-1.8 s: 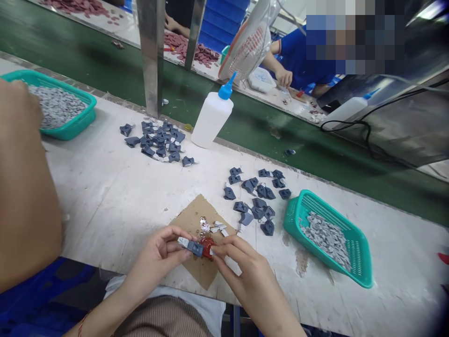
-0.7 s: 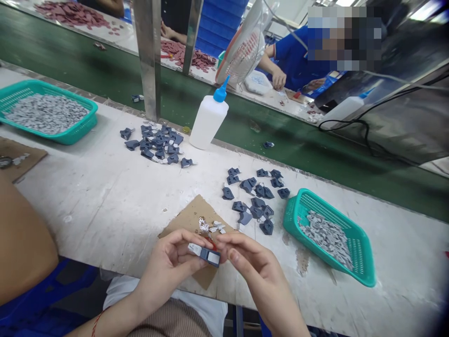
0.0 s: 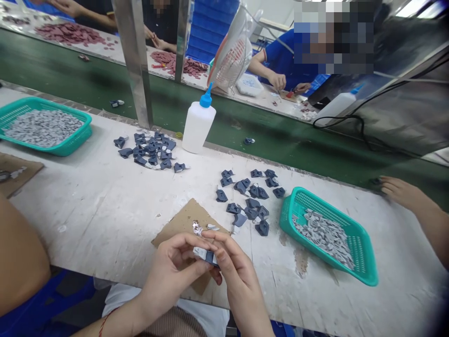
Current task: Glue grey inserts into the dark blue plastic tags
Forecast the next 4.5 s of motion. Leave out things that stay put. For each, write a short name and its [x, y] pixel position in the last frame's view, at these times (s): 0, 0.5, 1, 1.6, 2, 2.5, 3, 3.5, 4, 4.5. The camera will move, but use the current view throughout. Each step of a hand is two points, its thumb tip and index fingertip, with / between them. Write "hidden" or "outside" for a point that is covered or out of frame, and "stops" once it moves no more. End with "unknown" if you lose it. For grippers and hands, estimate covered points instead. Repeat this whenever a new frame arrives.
dark blue plastic tag: [206, 256] [238, 247] [230, 133] [206, 132] hidden hidden hidden hidden hidden hidden
dark blue plastic tag: [250, 140] [250, 140] [250, 140] [253, 143] [255, 145] [211, 204] [185, 236] [186, 246] [178, 248] [178, 248]
small grey insert: hidden hidden hidden hidden hidden [264, 252] [264, 259] [259, 256] [201, 250] [200, 249]
left hand: [214, 260]/[209, 252] [245, 253]/[247, 245] [237, 136]/[231, 134] [235, 135]/[232, 129] [254, 138]/[252, 141] [216, 198]/[208, 194] [187, 229]/[186, 223] [186, 239]/[188, 232] [179, 246]/[180, 240] [181, 248]/[178, 243]
right hand: [218, 243]/[202, 234] [249, 234]/[235, 218] [359, 250]/[339, 241] [318, 218]/[307, 218] [321, 218]/[315, 215] [266, 253]/[261, 253] [268, 264]/[263, 252] [260, 259]/[257, 257] [207, 253]/[199, 253] [206, 252]/[198, 253]

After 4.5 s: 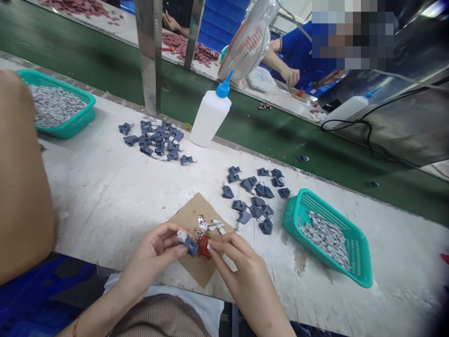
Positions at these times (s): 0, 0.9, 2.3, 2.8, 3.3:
dark blue plastic tag: [188, 243] [199, 249] [230, 194] [237, 125] [230, 126]
dark blue plastic tag: [304, 158] [304, 158] [304, 158] [304, 158] [337, 141]
small grey insert: [208, 245] [206, 252] [234, 196] hidden hidden
left hand: [190, 244]/[186, 238] [202, 250]/[198, 243] [229, 186]/[233, 183] [249, 129]/[243, 125] [257, 136]/[255, 129]

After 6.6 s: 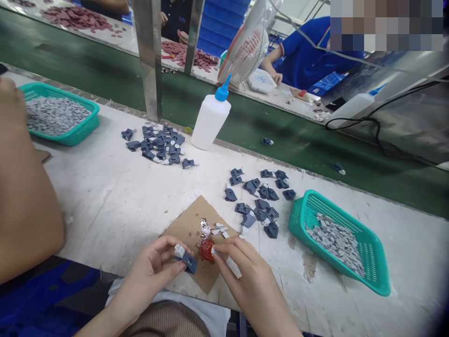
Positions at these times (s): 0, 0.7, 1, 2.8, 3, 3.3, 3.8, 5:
dark blue plastic tag: [187, 259] [193, 255] [197, 256] [246, 129] hidden hidden hidden hidden
dark blue plastic tag: [338, 168] [338, 168] [338, 168] [338, 168] [338, 168] [338, 168] [427, 150] [191, 197]
small grey insert: [213, 250] [214, 253] [207, 258] hidden hidden hidden hidden hidden
left hand: [188, 259]/[187, 252] [193, 254]/[191, 248] [199, 258]/[197, 251] [249, 126]/[244, 121] [232, 122]/[226, 116] [260, 123]/[255, 115] [282, 148]/[278, 142] [200, 192]/[205, 190]
right hand: [220, 253]/[213, 255] [218, 252]/[212, 257] [211, 260]/[207, 263] unknown

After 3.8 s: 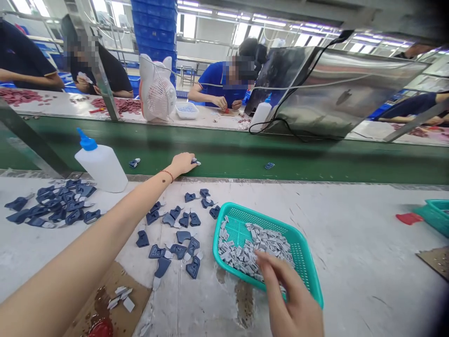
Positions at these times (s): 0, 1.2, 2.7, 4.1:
dark blue plastic tag: [195, 162] outside outside outside
small grey insert: hidden hidden [70, 335] outside
left hand: [198, 165]/[195, 161] [47, 258]/[77, 247] outside/[39, 327] outside
right hand: [256, 251]/[248, 244] [218, 214]/[219, 220] [72, 334]/outside outside

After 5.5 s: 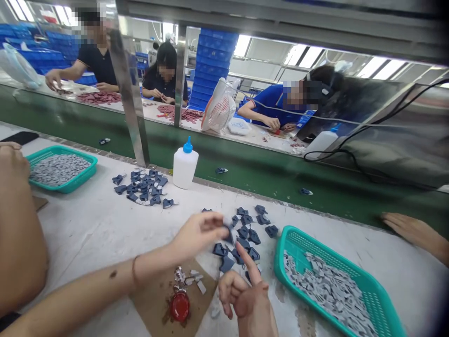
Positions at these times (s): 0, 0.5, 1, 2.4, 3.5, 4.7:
dark blue plastic tag: [227, 234] [210, 193] [200, 170] hidden hidden hidden
dark blue plastic tag: [222, 170] [222, 170] [240, 175] [151, 265] [142, 278] [148, 293]
small grey insert: hidden hidden hidden [271, 296] [249, 309] [174, 306]
left hand: [226, 215]/[229, 212] [220, 170]/[216, 164] [239, 177]/[235, 175] [157, 259]/[160, 262] [144, 272]/[150, 275] [145, 291]/[152, 284]

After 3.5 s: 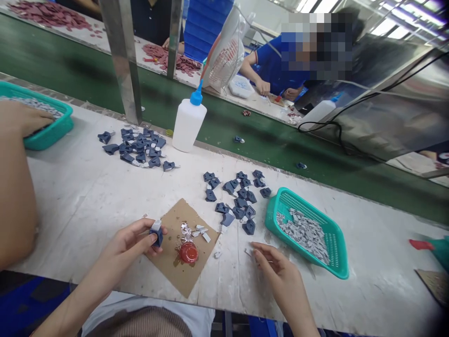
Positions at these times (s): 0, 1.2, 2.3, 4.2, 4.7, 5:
dark blue plastic tag: [156, 235] [166, 246] [180, 249] [204, 126] hidden hidden
dark blue plastic tag: [239, 139] [239, 139] hidden hidden [253, 115] hidden
dark blue plastic tag: [301, 166] [301, 166] [301, 166] [301, 166] [253, 141] [232, 130]
small grey insert: [248, 251] [189, 255] [183, 253] hidden hidden hidden
left hand: [159, 230]/[163, 232] [162, 246]/[167, 240] [180, 251]/[183, 244] [196, 100]/[192, 93] [251, 119]/[245, 118] [226, 135]/[222, 129]
right hand: [255, 249]/[250, 246] [194, 252]/[188, 262] [184, 254]/[182, 259] unknown

